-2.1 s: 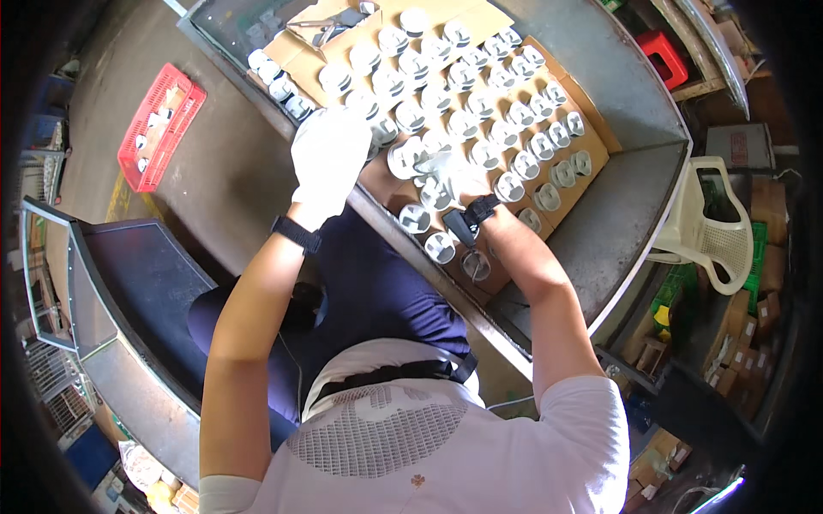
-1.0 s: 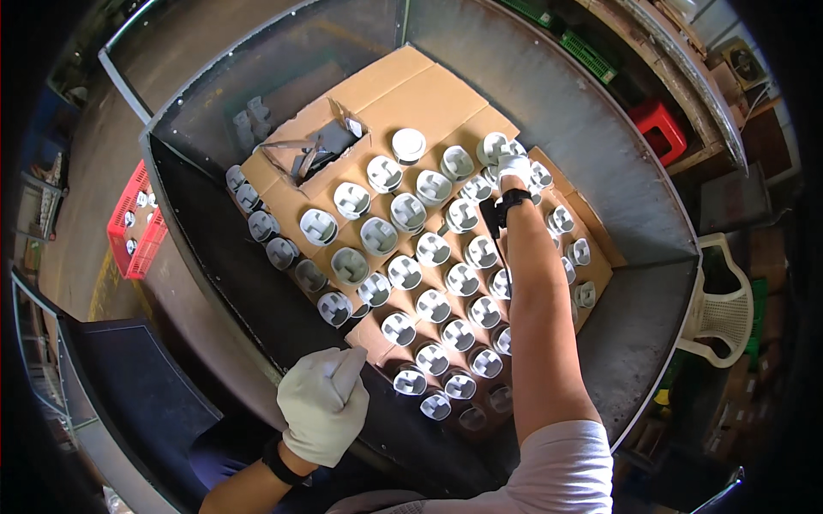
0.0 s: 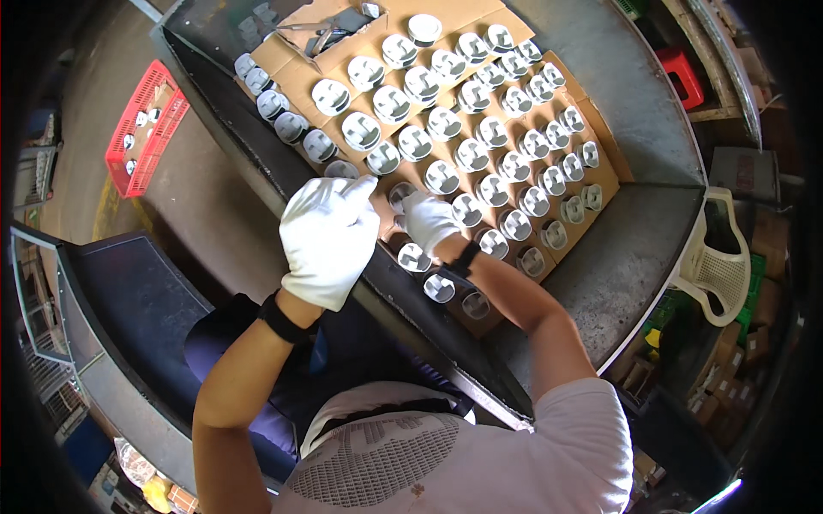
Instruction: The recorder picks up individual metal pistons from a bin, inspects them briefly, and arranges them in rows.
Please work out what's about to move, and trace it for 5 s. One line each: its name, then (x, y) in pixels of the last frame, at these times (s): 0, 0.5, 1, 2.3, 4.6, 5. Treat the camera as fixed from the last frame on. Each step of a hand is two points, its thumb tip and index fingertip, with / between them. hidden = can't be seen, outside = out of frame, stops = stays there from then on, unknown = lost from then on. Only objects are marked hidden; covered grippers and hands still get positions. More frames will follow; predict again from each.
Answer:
silver metal piston: (403, 198) (420, 199) (490, 253) (477, 306) (529, 147) (520, 33)
left hand: (356, 202)/(373, 183) (378, 186)/(383, 176) (410, 188)/(416, 167) (473, 254)/(482, 193) (364, 155)/(366, 115) (339, 171)/(345, 149)
right hand: (404, 218)/(410, 209) (434, 199)/(429, 190) (495, 229)/(495, 192) (497, 261)/(493, 235) (568, 174)/(554, 150) (529, 53)/(523, 55)

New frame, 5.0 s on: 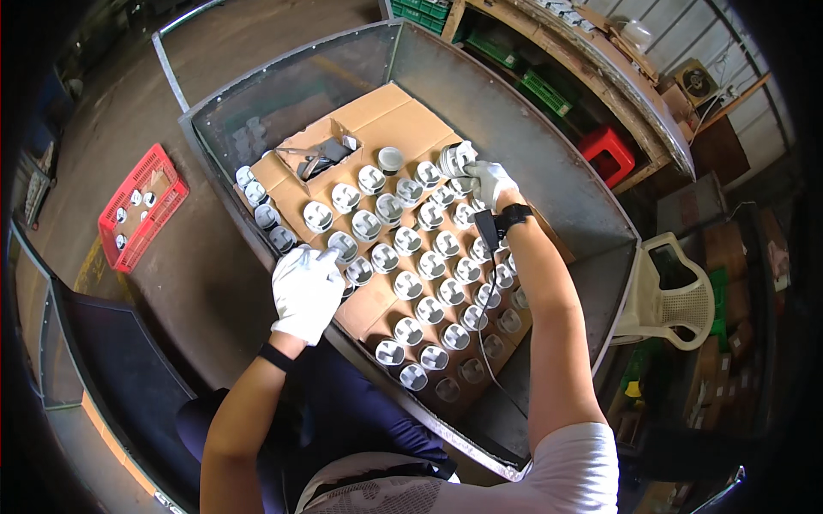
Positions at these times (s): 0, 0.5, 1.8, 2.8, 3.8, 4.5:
silver metal piston: (457, 159) (459, 146) (414, 146) (425, 146) stops
silver metal piston: (408, 285) (408, 285) (408, 285) (408, 285) (409, 287) (427, 321)
left hand: (331, 271)/(335, 256) (343, 271)/(355, 251) (326, 290)/(340, 259) (328, 268)/(338, 254) (331, 268)/(330, 260) (337, 270)/(334, 260)
right hand: (466, 172)/(462, 175) (465, 155)/(465, 157) (411, 146)/(417, 148) (426, 236)/(421, 232) (422, 294)/(412, 281) (433, 347)/(427, 328)

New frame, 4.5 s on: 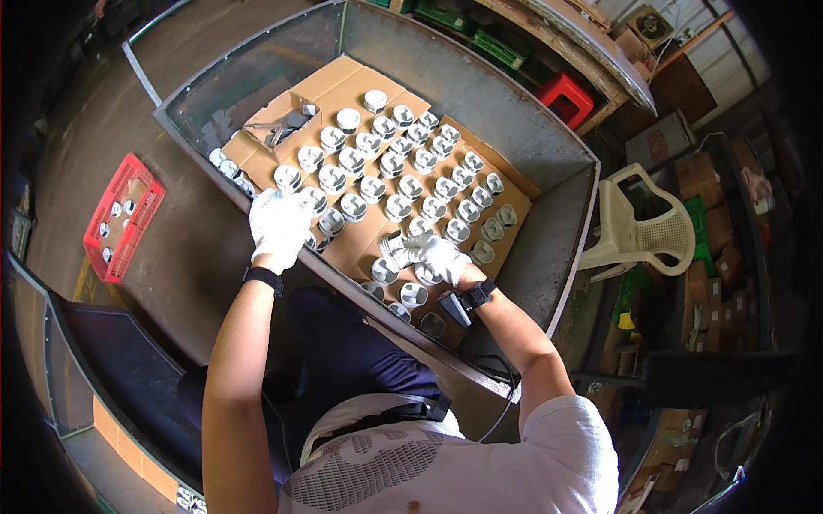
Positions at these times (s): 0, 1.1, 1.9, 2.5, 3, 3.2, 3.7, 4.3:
silver metal piston: (395, 248) hidden hidden hidden hidden (379, 229) (374, 236) (407, 234)
left hand: (305, 209)/(302, 203) (294, 210)/(296, 210) (296, 210)/(298, 202) (297, 205)/(301, 201) (297, 205)/(300, 201) (301, 203)/(303, 202) (299, 207)/(295, 210) (382, 225)/(381, 208)
right hand: (404, 272)/(397, 256) (372, 232)/(372, 233) (326, 229)/(327, 226) (326, 228)/(329, 226) (364, 228)/(365, 228) (380, 233)/(381, 232) (380, 240)/(378, 240) (422, 243)/(412, 230)

